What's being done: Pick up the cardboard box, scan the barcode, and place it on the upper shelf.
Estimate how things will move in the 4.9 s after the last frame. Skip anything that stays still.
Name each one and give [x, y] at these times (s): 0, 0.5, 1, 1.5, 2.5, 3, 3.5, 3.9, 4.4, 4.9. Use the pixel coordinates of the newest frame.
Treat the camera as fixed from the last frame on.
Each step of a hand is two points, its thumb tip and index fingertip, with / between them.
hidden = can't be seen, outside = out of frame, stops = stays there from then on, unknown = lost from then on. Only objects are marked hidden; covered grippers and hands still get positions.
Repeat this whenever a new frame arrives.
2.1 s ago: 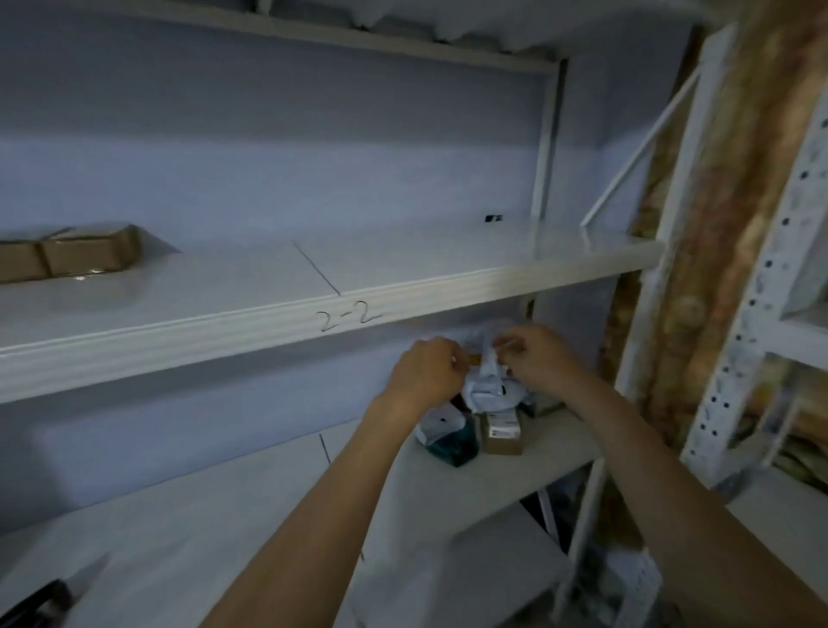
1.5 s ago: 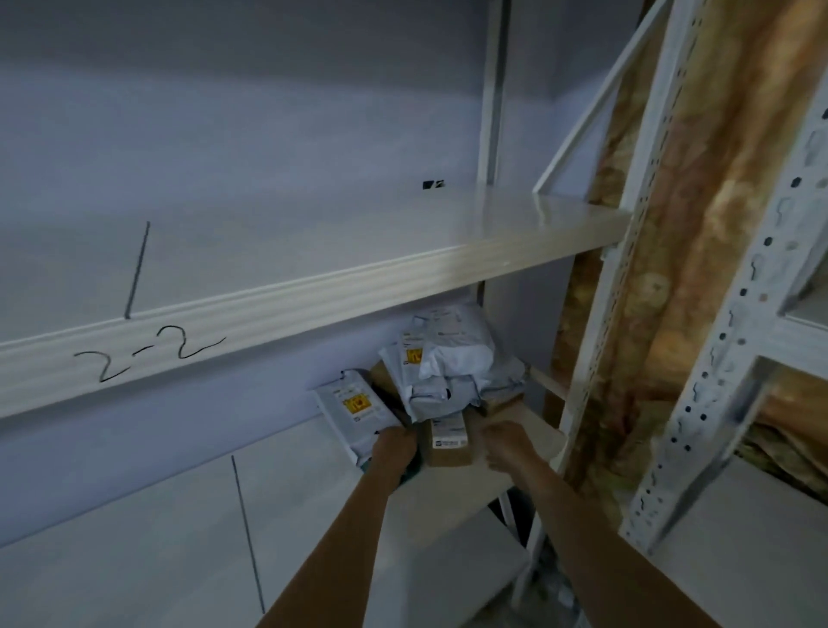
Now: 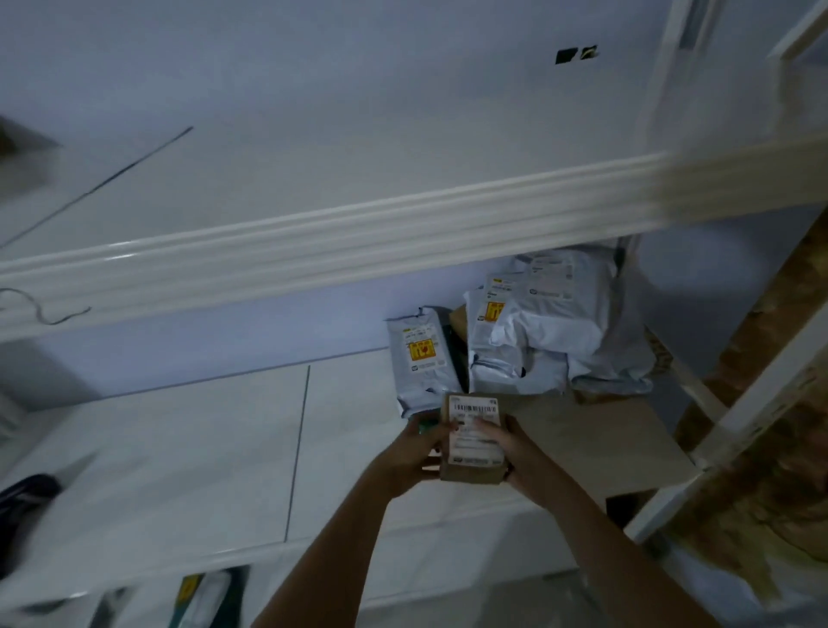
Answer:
small cardboard box with white label: [472, 438] [290, 451] [94, 489] [72, 471] [16, 472] [48, 466] [59, 451] [54, 447] [66, 447] [73, 451]
black corded barcode scanner: [23, 508] [23, 508] [23, 508] [8, 512] outside outside outside outside outside outside
left hand: [458, 427]/[452, 421] [263, 444]/[267, 434] [31, 498]/[49, 491] outside outside outside outside outside outside outside
right hand: [464, 420]/[464, 417] [272, 437]/[283, 427] [62, 481]/[110, 458] [38, 462]/[102, 443] outside/[56, 458] [9, 473]/[87, 466] outside/[98, 450] outside/[99, 442] [6, 465]/[107, 445] [17, 470]/[111, 449]

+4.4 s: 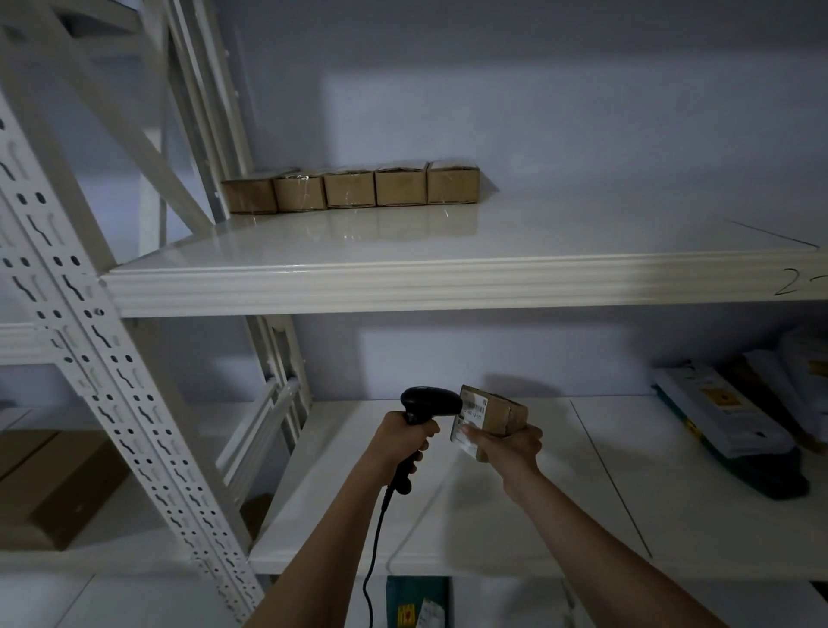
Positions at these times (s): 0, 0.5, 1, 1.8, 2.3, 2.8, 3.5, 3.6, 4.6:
small cardboard box with white label: [489, 421] [491, 426] [488, 429] [484, 427] [481, 428] [473, 452] [473, 458] [470, 449] [648, 223]
black corded barcode scanner: [419, 422] [422, 426] [417, 425] [406, 428] [399, 434] [380, 487] [360, 485] [360, 485] hidden
left hand: [435, 430]/[433, 436] [438, 433]/[432, 439] [435, 432]/[428, 438] [425, 434]/[416, 441] [414, 444]/[411, 443] [387, 494]/[374, 491] [410, 442]/[415, 429] [435, 428]/[438, 415] [721, 217]/[665, 146]
right hand: [461, 425]/[509, 427] [463, 432]/[511, 431] [459, 434]/[509, 434] [457, 434]/[506, 433] [455, 433]/[503, 437] [466, 436]/[488, 456] [480, 429]/[487, 444] [483, 417]/[481, 437] [745, 227]/[753, 145]

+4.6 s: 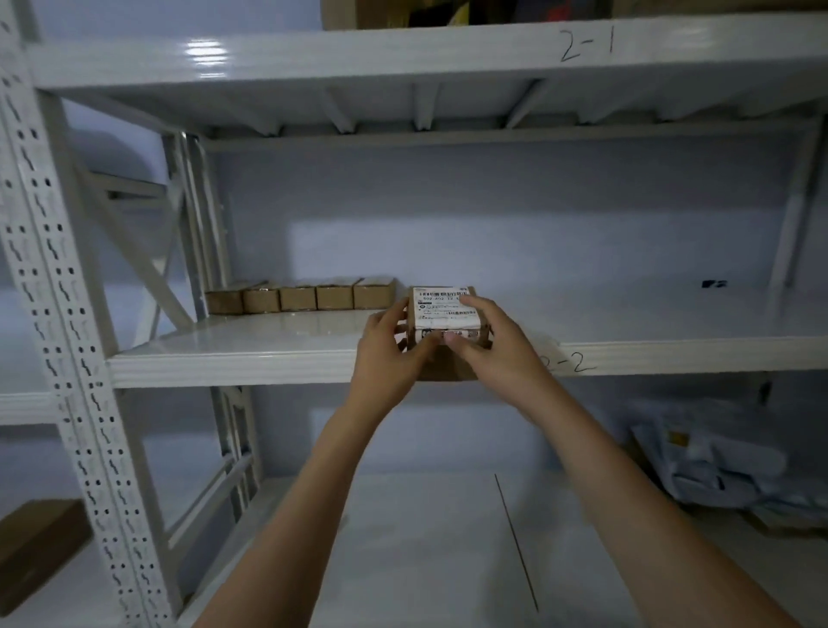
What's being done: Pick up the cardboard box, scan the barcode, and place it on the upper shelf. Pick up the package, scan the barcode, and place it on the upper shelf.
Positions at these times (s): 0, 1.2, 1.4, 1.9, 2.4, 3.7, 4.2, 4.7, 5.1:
small cardboard box with white label: [445, 329] [413, 292] [413, 290] stops
gray mailer package with yellow sticker: [610, 474] [610, 474] [610, 474] [610, 474] [610, 474] [610, 474] [608, 473] [602, 479] [577, 484]
left hand: [435, 330]/[417, 295] [390, 291]/[396, 271] [392, 286]/[397, 271] [400, 277]/[397, 262] [456, 271]/[461, 255] [599, 459]/[596, 469] [606, 470]/[595, 479] [610, 474]/[590, 482] [594, 478]/[572, 481]
right hand: [446, 335]/[457, 295] [426, 281]/[416, 267] [426, 282]/[419, 273] [422, 284]/[421, 253] [492, 275]/[482, 257] [664, 452]/[660, 462] [622, 473]/[633, 469] [614, 465]/[622, 475] [588, 481]/[584, 478]

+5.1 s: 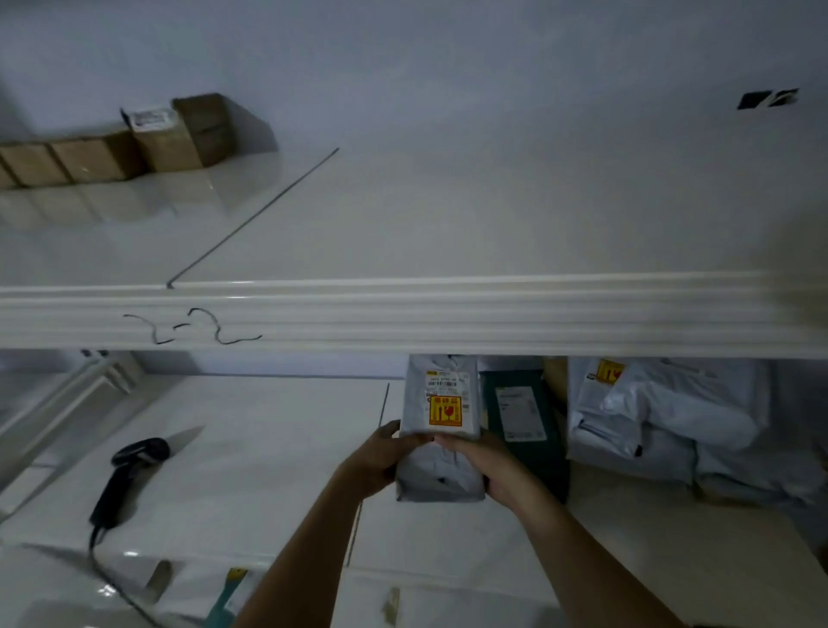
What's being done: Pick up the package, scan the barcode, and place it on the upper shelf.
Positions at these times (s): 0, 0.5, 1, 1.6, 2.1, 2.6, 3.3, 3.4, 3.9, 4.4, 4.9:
black corded barcode scanner: [127, 475] [127, 475] [127, 475] [135, 476] [91, 445] [42, 433] [42, 434] [46, 433] [92, 463] [124, 475] [120, 467]
gray mailer package with yellow sticker: [441, 427] [289, 441] [182, 443] [197, 423] [185, 425] [138, 437] [150, 433] [151, 433] [160, 442] [167, 472] [134, 465]
left hand: [436, 439]/[428, 428] [261, 468]/[266, 453] [121, 461]/[139, 469] [130, 479]/[118, 484] [95, 456]/[91, 457] [41, 438]/[37, 446] [37, 444]/[35, 450] [39, 443]/[41, 448] [88, 478]/[89, 476] [110, 486]/[112, 491] [97, 447]/[127, 441]
right hand: [430, 439]/[439, 428] [261, 473]/[285, 450] [148, 470]/[180, 450] [175, 441]/[189, 430] [148, 448]/[189, 436] [97, 470]/[138, 440] [115, 471]/[157, 439] [117, 472]/[158, 441] [111, 469]/[180, 451] [149, 477]/[173, 470] [133, 460]/[150, 439]

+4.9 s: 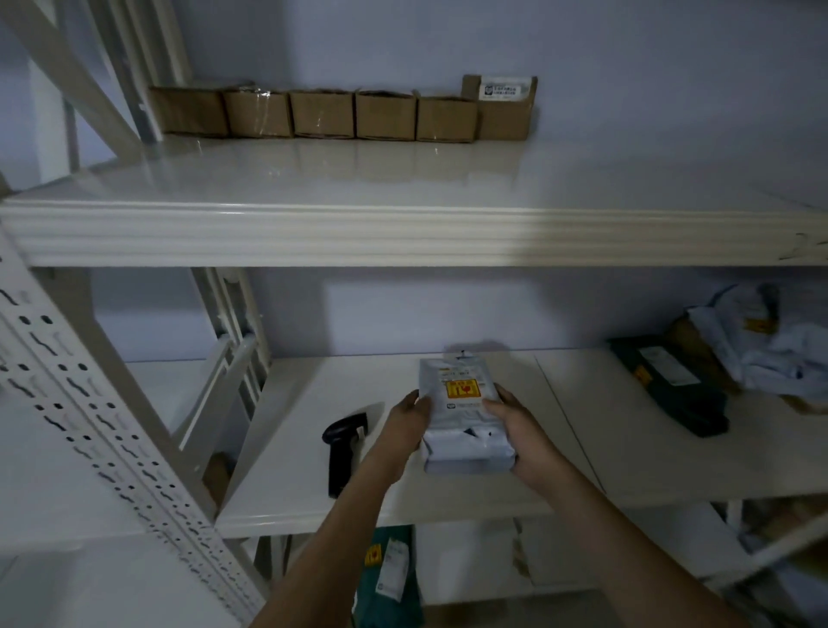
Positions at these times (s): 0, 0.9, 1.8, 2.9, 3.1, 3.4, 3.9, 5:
gray mailer package with yellow sticker: [463, 414] [781, 365] [692, 146] [562, 138] [572, 136] stops
left hand: [426, 400]/[434, 397] outside [790, 100]/[726, 83] [585, 128]/[560, 113] [596, 132]/[564, 116] [695, 95]/[673, 99] outside unknown
right hand: [479, 407]/[471, 389] outside [782, 81]/[778, 72] [604, 130]/[594, 111] [624, 131]/[610, 115] [711, 105]/[716, 74] outside [825, 357]/[826, 365]

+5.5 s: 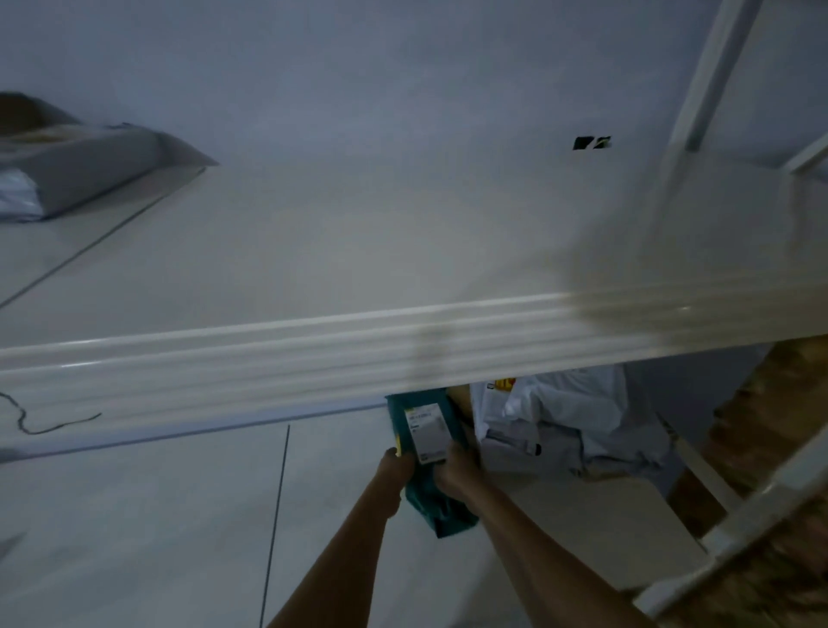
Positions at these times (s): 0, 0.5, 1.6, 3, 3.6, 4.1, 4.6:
green mailer package with white label: [433, 457] [430, 477] [267, 531] [28, 547] outside stops
left hand: [418, 451]/[403, 457] [417, 470]/[398, 478] [248, 540]/[249, 528] outside outside outside outside
right hand: [434, 463]/[446, 440] [445, 466]/[454, 470] [258, 538]/[261, 513] outside/[10, 523] outside outside outside

